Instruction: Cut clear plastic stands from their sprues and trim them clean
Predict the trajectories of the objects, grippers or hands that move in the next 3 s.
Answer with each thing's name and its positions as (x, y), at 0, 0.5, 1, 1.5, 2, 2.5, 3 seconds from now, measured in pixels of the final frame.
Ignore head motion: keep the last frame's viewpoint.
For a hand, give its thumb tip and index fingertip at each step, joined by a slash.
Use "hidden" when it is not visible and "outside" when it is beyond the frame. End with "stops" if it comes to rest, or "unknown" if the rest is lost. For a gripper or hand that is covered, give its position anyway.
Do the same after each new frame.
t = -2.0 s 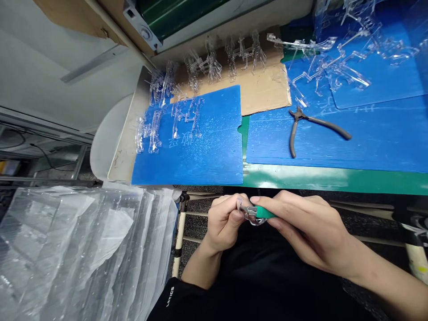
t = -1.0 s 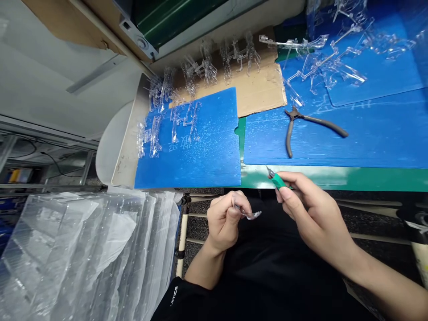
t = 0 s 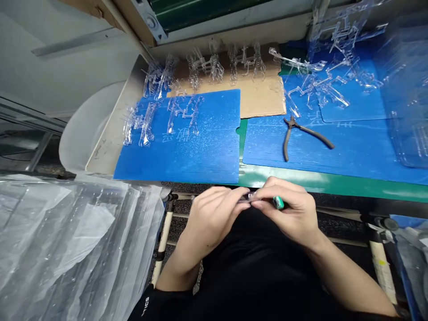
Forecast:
green utility knife: (278, 202) (265, 202) (269, 208) (274, 182) (304, 192) (349, 245) hidden
clear plastic stand: (237, 199) (213, 191) (217, 191) (238, 203) (258, 217) (327, 262) hidden
left hand: (246, 204)/(248, 193) (235, 202)/(235, 196) (243, 203)/(240, 199) (253, 214)/(251, 213) (297, 255)/(268, 235) outside unknown
right hand: (252, 202)/(251, 203) (265, 207)/(256, 197) (270, 213)/(259, 197) (277, 192)/(266, 181) (284, 190)/(278, 185) (332, 247)/(338, 258) unknown

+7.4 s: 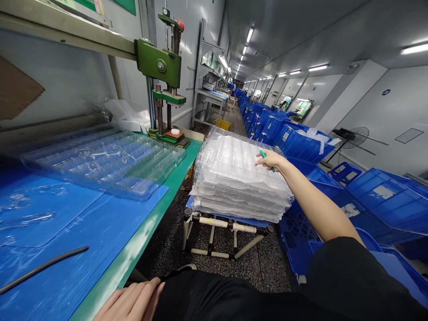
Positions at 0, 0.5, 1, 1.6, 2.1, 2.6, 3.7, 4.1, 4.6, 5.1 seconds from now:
green utility knife: (265, 157) (267, 154) (210, 173) (111, 206) stops
gray-handled cutting pliers: (27, 276) (27, 276) (27, 276) (27, 276) (42, 281) hidden outside outside outside outside
clear plastic stand: hidden hidden hidden hidden hidden outside (36, 320) (47, 310) (7, 302) (7, 302)

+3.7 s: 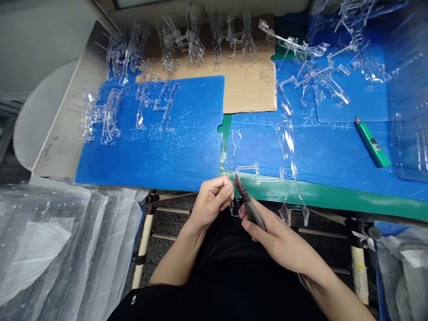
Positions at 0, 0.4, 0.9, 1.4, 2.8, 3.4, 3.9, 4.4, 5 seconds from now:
green utility knife: (372, 143) (372, 143) (372, 143) (372, 143) (372, 143) (372, 143) (372, 143) (372, 143) (359, 131)
gray-handled cutting pliers: (250, 206) (254, 204) (254, 195) (280, 214) (252, 215) (277, 185) (302, 205) (297, 165) (290, 143)
clear plastic stand: (231, 174) (238, 172) (196, 145) stops
clear plastic stand: (291, 171) (291, 169) (293, 143) (293, 143) (233, 183) (255, 158) (250, 154) stops
clear zigzag plastic sprue: (258, 174) (261, 173) (263, 148) (263, 148) (259, 185) (270, 133) (288, 120) hidden hidden
left hand: (232, 185)/(229, 199) (240, 183)/(235, 198) (205, 150)/(195, 162) (277, 128)/(283, 121) (239, 185)/(230, 193) (270, 150)/(252, 162) (285, 137)/(287, 125) outside (242, 144)/(233, 151)
right hand: (240, 219)/(241, 222) (245, 215)/(248, 222) (245, 205)/(252, 212) (273, 226)/(273, 235) (243, 226)/(245, 229) (267, 196)/(270, 200) (290, 216)/(291, 225) (286, 176)/(293, 167) (356, 134)/(369, 130)

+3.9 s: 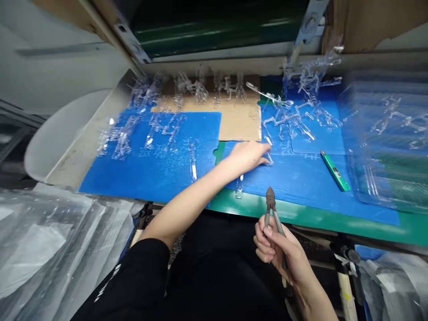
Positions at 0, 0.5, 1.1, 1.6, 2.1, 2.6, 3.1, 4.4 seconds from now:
green utility knife: (335, 171) (335, 171) (325, 162) (323, 192) (269, 226) (269, 232) (247, 223) (251, 214)
gray-handled cutting pliers: (272, 217) (276, 185) (272, 167) stops
clear plastic stand: (240, 178) (240, 178) (240, 178) (244, 167) (231, 189) (200, 194) (203, 214) (212, 223)
left hand: (267, 162)/(268, 153) (69, 69)/(49, 61) (232, 166)/(225, 171) (251, 170)/(240, 178) (240, 179)/(232, 185) (202, 186)/(210, 185) (208, 220)/(214, 218) (214, 228)/(221, 231)
right hand: (264, 226)/(266, 236) (266, 194)/(274, 187) (320, 164)/(330, 162) (309, 186)/(308, 187) (240, 230)/(238, 227) (264, 231)/(252, 219) (241, 230)/(231, 215) (248, 221)/(242, 205)

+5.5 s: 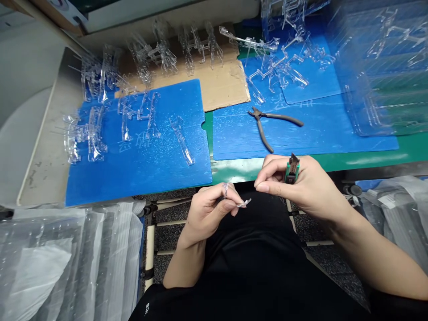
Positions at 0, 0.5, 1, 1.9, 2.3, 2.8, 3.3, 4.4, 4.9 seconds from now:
green utility knife: (292, 170) (257, 183) (248, 200) (251, 197) (256, 172) (263, 185) (270, 192) (250, 200) (258, 174)
clear plastic stand: (233, 197) (227, 196) (235, 199) (235, 196) (233, 197) (195, 182) (215, 190) (198, 188) (216, 194)
left hand: (235, 203)/(242, 206) (215, 196)/(233, 205) (224, 199)/(235, 211) (224, 196)/(236, 205) (224, 192)/(239, 205) (158, 175)/(160, 167) (235, 197)/(239, 185) (215, 197)/(220, 193) (230, 204)/(232, 204)
right hand: (249, 183)/(257, 187) (257, 192)/(245, 185) (255, 205)/(239, 191) (255, 205)/(238, 191) (257, 175)/(246, 168) (238, 189)/(240, 185) (238, 193)/(241, 199) (248, 204)/(248, 203) (259, 176)/(255, 177)

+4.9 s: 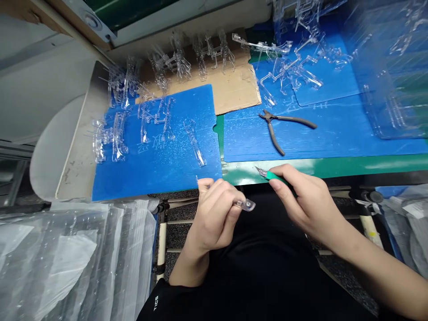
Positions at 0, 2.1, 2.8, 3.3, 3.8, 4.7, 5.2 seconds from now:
green utility knife: (271, 177) outside (267, 202) (267, 202) (274, 176) (253, 213) (253, 212)
clear plastic stand: (195, 143) hidden (223, 192) (224, 193) (227, 200) (239, 210) (238, 209)
left hand: (243, 205)/(244, 205) (277, 193)/(279, 181) (232, 194)/(239, 193) (235, 194)/(242, 191) (239, 202)/(246, 201) (231, 210)/(238, 221) (230, 207)/(238, 219)
right hand: (271, 179)/(267, 180) outside (269, 209)/(257, 199) (271, 208)/(259, 198) (275, 183)/(267, 176) (264, 222)/(239, 200) (263, 222)/(237, 196)

